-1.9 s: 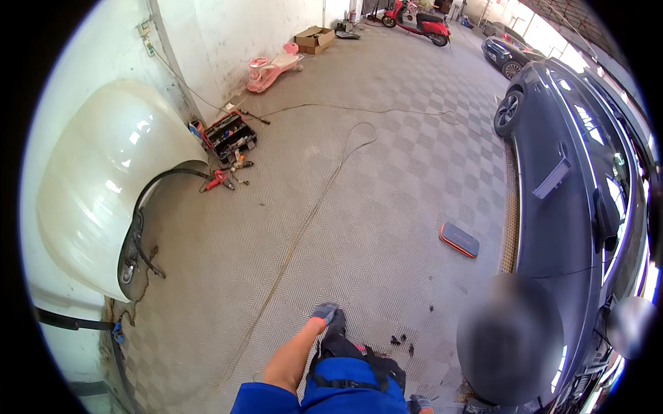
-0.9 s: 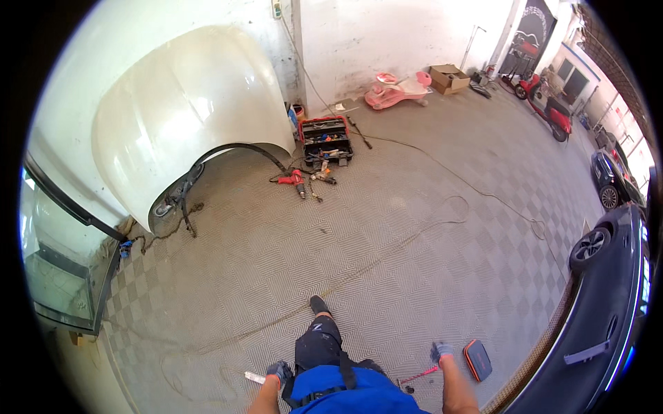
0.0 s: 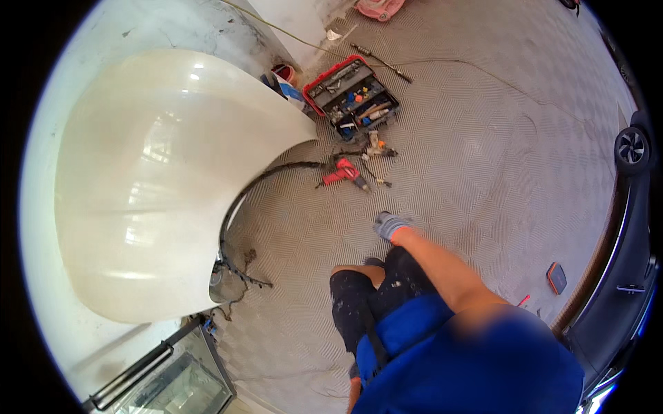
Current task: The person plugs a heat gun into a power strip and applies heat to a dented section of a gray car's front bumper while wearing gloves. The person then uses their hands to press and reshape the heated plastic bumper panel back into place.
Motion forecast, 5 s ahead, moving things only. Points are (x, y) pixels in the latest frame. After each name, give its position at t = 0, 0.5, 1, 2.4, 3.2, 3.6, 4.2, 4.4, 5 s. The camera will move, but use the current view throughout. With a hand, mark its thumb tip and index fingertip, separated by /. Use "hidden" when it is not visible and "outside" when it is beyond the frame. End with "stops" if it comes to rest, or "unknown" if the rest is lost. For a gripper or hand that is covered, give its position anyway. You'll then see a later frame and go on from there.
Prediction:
red heat gun: (346, 172) (346, 172) (346, 172) (310, 394) outside outside outside outside outside
left hand: (354, 349)/(359, 348) (300, 202)/(305, 205) (321, 172)/(324, 175) (367, 385)/(363, 400) outside outside outside outside outside
right hand: (376, 225)/(380, 223) (309, 186)/(316, 190) (322, 166)/(318, 166) outside outside outside outside outside outside

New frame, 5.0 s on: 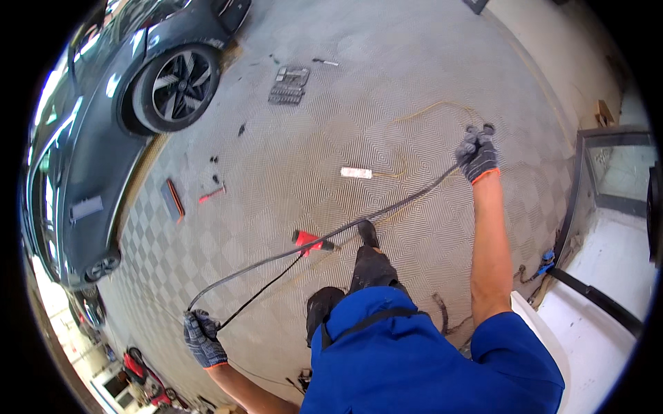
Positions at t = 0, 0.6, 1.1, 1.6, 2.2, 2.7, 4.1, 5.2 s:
red heat gun: (309, 241) (282, 221) (293, 201) (298, 202) (297, 202) (297, 202) (297, 202) (296, 187)
white power strip: (356, 173) (356, 173) (356, 173) (349, 180) (355, 198) (367, 202) (409, 193) (412, 142)
left hand: (187, 315)/(200, 314) (220, 263)/(229, 270) (313, 218)/(319, 221) (338, 207)/(345, 207) (341, 182)/(345, 183) (345, 183)/(347, 183) (348, 192)/(352, 186) (277, 190)/(282, 189)
right hand: (471, 127)/(469, 128) (386, 180)/(385, 190) (349, 169)/(352, 168) (341, 174)/(344, 164) (348, 189)/(355, 187) (353, 182)/(356, 184) (384, 176)/(377, 176) (294, 207)/(292, 207)

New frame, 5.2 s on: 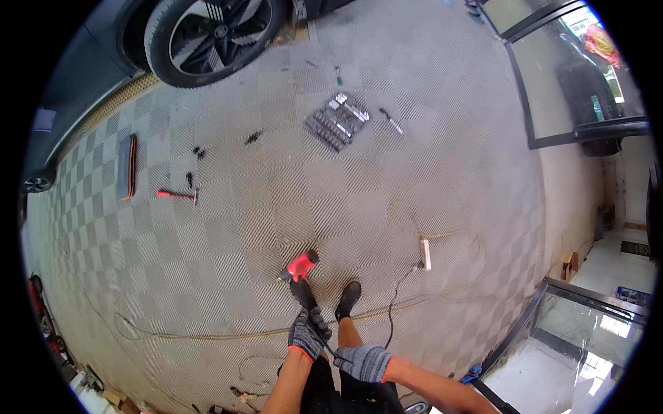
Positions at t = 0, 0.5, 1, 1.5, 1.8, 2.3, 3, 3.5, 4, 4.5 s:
red heat gun: (300, 266) (434, 233) (478, 215) hidden (622, 80) (520, 5) outside (282, 10) (300, 13) (280, 19)
left hand: (312, 310)/(321, 314) (480, 395)/(481, 382) (547, 342)/(537, 330) unknown
right hand: (349, 364)/(341, 356) (488, 269)/(460, 271) (519, 207)/(507, 211) (640, 135)/(629, 128) unknown

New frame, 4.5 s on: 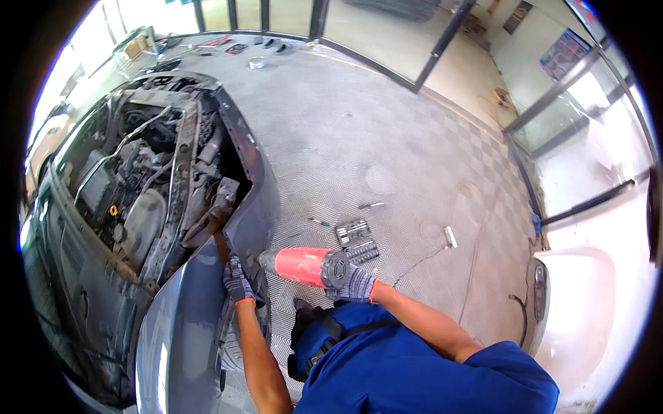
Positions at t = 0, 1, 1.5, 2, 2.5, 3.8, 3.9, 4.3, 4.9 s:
red heat gun: (305, 266) (315, 257) (323, 238) (309, 243) (299, 248) (297, 249) (297, 242) (301, 246) (306, 241)
gray car front bumper: (253, 219) (244, 234) (221, 217) (212, 184) (217, 182) (215, 171) (208, 164) (206, 172) (222, 181)
left hand: (234, 259)/(235, 257) (220, 287)/(227, 275) (236, 305)/(223, 282) (241, 288)/(222, 272) (243, 287)/(227, 269) (241, 283)/(224, 266) (240, 283)/(223, 268) (239, 283)/(223, 268) (242, 272)/(226, 263)
right hand: (327, 291)/(316, 278) (333, 267)/(321, 256) (317, 260)/(308, 254) (315, 266)/(305, 262) (311, 268)/(299, 262) (305, 271)/(300, 267) (303, 267)/(300, 261) (312, 271)/(308, 253) (311, 266)/(308, 247)

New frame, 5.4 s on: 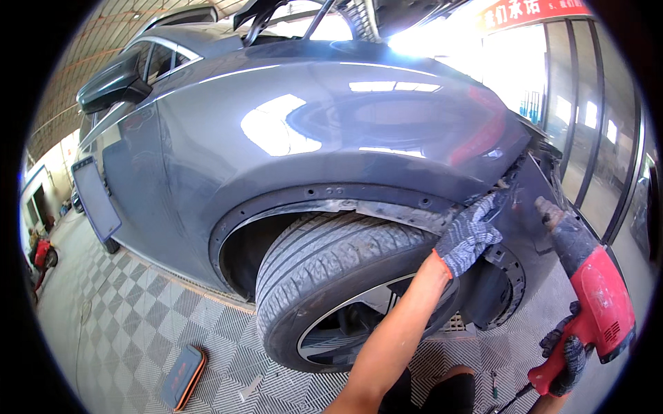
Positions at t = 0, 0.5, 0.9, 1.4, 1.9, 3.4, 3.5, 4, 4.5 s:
gray car front bumper: (524, 219) (528, 221) (525, 222) (525, 225) (523, 220) (524, 219) (521, 221) (518, 223) (523, 235)
right hand: (570, 347)/(572, 310) (578, 341)/(578, 307) (581, 345)/(579, 314) (583, 346)/(577, 316) (576, 342)/(570, 325) (577, 341)/(576, 310) (574, 339)/(570, 307) (576, 341)/(578, 312) (575, 347)/(577, 316)

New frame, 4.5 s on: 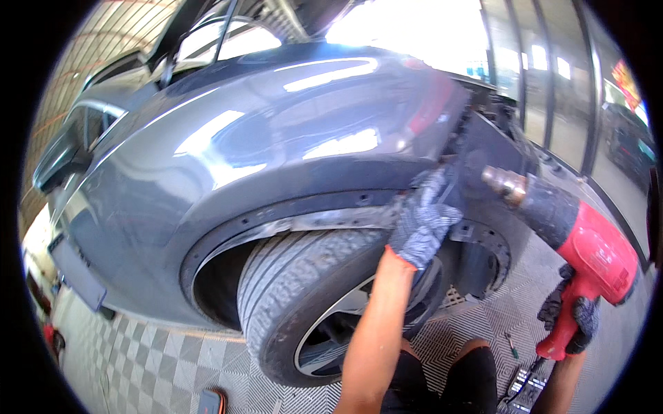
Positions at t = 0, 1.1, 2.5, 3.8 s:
red heat gun: (585, 246) (575, 255) (580, 249) (564, 261)
gray car front bumper: (487, 202) (485, 193) (482, 200) (502, 168)
left hand: (452, 217)/(445, 173) (434, 220)/(434, 181) (455, 215)/(452, 173) (433, 213)/(435, 180)
right hand: (577, 308)/(572, 271) (551, 314)/(562, 285) (567, 306)/(572, 280) (538, 325)/(558, 291)

